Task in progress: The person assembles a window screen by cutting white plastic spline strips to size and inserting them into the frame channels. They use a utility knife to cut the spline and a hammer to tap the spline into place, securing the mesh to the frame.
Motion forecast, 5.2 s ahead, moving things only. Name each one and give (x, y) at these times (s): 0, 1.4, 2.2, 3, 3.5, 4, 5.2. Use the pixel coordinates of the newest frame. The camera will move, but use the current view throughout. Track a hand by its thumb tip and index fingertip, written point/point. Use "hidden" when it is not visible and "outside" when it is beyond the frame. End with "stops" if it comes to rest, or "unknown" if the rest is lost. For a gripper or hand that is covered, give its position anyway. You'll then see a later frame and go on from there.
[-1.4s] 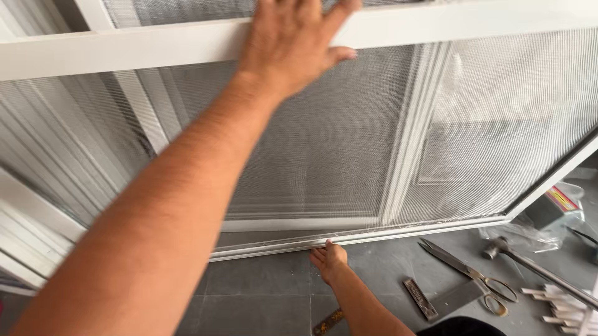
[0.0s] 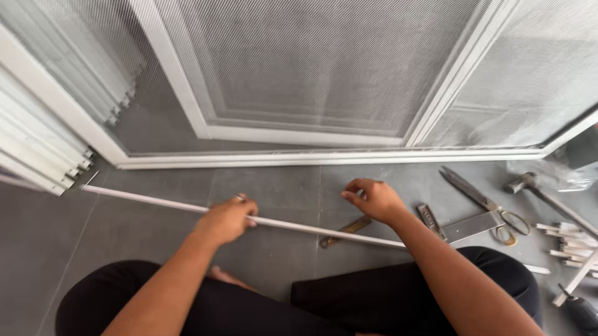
long white plastic spline strip: (308, 229) (337, 187) (317, 177) (326, 160) (321, 156) (314, 183) (413, 188)
rusty flat metal blade: (344, 232) (344, 232) (344, 232) (344, 232) (344, 232) (344, 232) (572, 152)
left hand: (253, 223)/(250, 216) (189, 198)/(181, 182) (209, 190)/(207, 184) (202, 169)/(200, 161) (199, 165)/(197, 155) (250, 200)/(253, 183) (529, 162)/(526, 155)
right hand: (344, 196)/(349, 191) (390, 192)/(388, 184) (380, 179)/(380, 173) (397, 160)/(394, 154) (398, 159)/(389, 150) (373, 185)/(368, 182) (539, 173)/(557, 165)

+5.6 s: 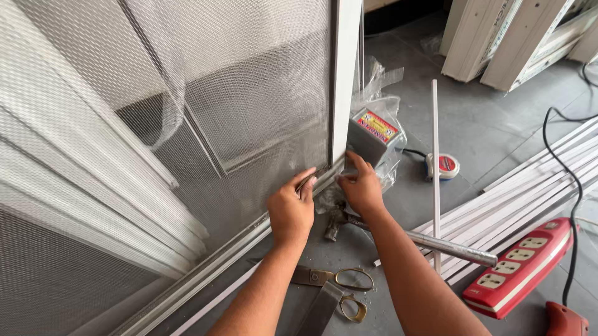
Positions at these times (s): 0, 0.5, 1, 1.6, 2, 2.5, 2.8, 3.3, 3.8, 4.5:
long white plastic spline strip: (201, 312) (201, 312) (201, 312) (201, 312) (201, 312) (201, 312) (201, 312) (201, 312) (201, 312) (156, 307)
rusty flat metal blade: (305, 183) (306, 177) (307, 176) (307, 176) (320, 180) (310, 178) (318, 169) (261, 233) (200, 304) outside
left hand: (314, 178)/(312, 169) (312, 173)/(311, 166) (314, 172)/(313, 163) (312, 173)/(310, 166) (322, 176)/(322, 168) (315, 176)/(314, 167) (321, 170)/(321, 164) (329, 171)/(332, 161) (211, 312)/(206, 297) outside
right hand: (338, 180)/(350, 154) (333, 180)/(346, 152) (331, 181)/(345, 152) (331, 183)/(346, 152) (329, 183)/(346, 152) (330, 184)/(346, 152) (328, 185)/(345, 153) (332, 181)/(346, 153) (322, 191)/(324, 170) (205, 284)/(185, 277)

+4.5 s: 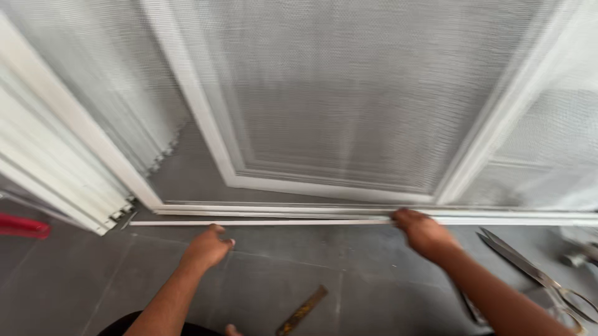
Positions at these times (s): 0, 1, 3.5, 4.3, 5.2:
long white plastic spline strip: (346, 222) (347, 204) (333, 208) (360, 207) (353, 212)
left hand: (235, 238)/(223, 228) (185, 206)/(171, 207) (154, 202)/(146, 196) (172, 206)/(152, 201) (168, 203)/(150, 204)
right hand: (414, 230)/(396, 215) (460, 206)/(458, 200) (471, 204)/(456, 211) (482, 205)/(471, 207) (325, 214)/(330, 213)

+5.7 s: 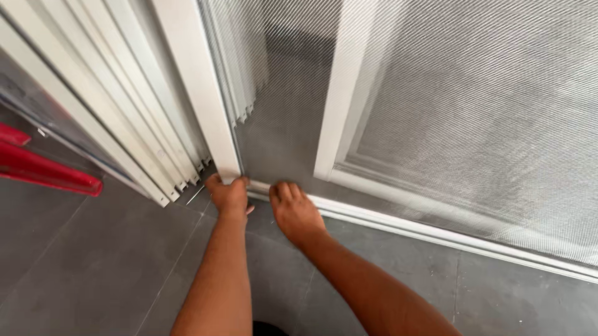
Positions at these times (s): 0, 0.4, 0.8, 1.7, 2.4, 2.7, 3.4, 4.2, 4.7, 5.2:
long white plastic spline strip: (448, 235) (454, 232) (449, 230) (446, 238) (420, 231) (408, 227) (390, 233) (417, 242) (415, 240) (429, 244)
left hand: (247, 180)/(224, 175) (250, 180)/(224, 174) (254, 187)/(223, 177) (332, 235)/(338, 208) (396, 256)/(408, 221) (449, 260)/(464, 234) (519, 286)/(535, 260) (594, 302)/outside outside outside
right hand: (284, 209)/(277, 188) (282, 209)/(280, 194) (291, 218)/(280, 191) (379, 242)/(367, 220) (445, 253)/(433, 232) (520, 271)/(507, 246) outside outside outside outside

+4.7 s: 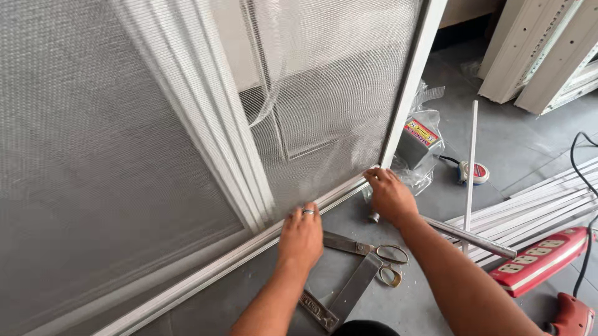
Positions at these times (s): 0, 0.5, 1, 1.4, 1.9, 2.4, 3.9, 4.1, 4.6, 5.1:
long white plastic spline strip: (201, 275) (219, 264) (198, 270) stops
metal-handled hammer: (444, 229) (444, 229) (445, 233) (359, 223) (323, 218) (367, 215) (419, 208) (412, 213) (415, 205) (415, 210)
left hand: (312, 229)/(312, 207) (328, 220)/(327, 201) (314, 228)/(314, 205) (251, 262)/(252, 237) (251, 263)/(249, 237) (289, 254)/(282, 225) (339, 232)/(336, 205) (350, 223)/(347, 197) (349, 226)/(343, 194) (342, 230)/(339, 196)
right hand: (373, 199)/(362, 176) (376, 189)/(366, 177) (416, 229)/(416, 218) (323, 232)/(320, 209) (295, 229)/(289, 206) (332, 220)/(327, 199) (396, 198)/(403, 175) (395, 201)/(397, 175) (397, 190)/(400, 164) (396, 198)/(401, 174)

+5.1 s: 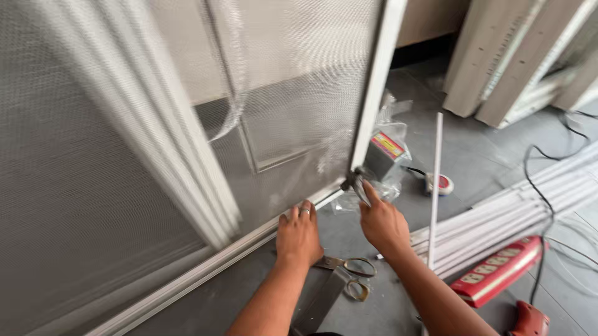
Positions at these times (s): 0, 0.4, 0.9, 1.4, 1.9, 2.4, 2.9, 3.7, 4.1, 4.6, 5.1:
metal-handled hammer: (378, 215) (318, 251) (257, 250) (181, 276) (128, 301) (76, 329) outside outside outside outside outside
left hand: (310, 239)/(307, 204) (196, 287)/(190, 260) (191, 294)/(185, 265) outside/(98, 312) outside/(68, 331) outside outside outside outside outside outside
right hand: (360, 204)/(364, 180) (285, 249)/(279, 228) (232, 262)/(217, 240) (160, 291)/(144, 272) (113, 313)/(95, 293) outside/(48, 324) outside outside outside outside outside

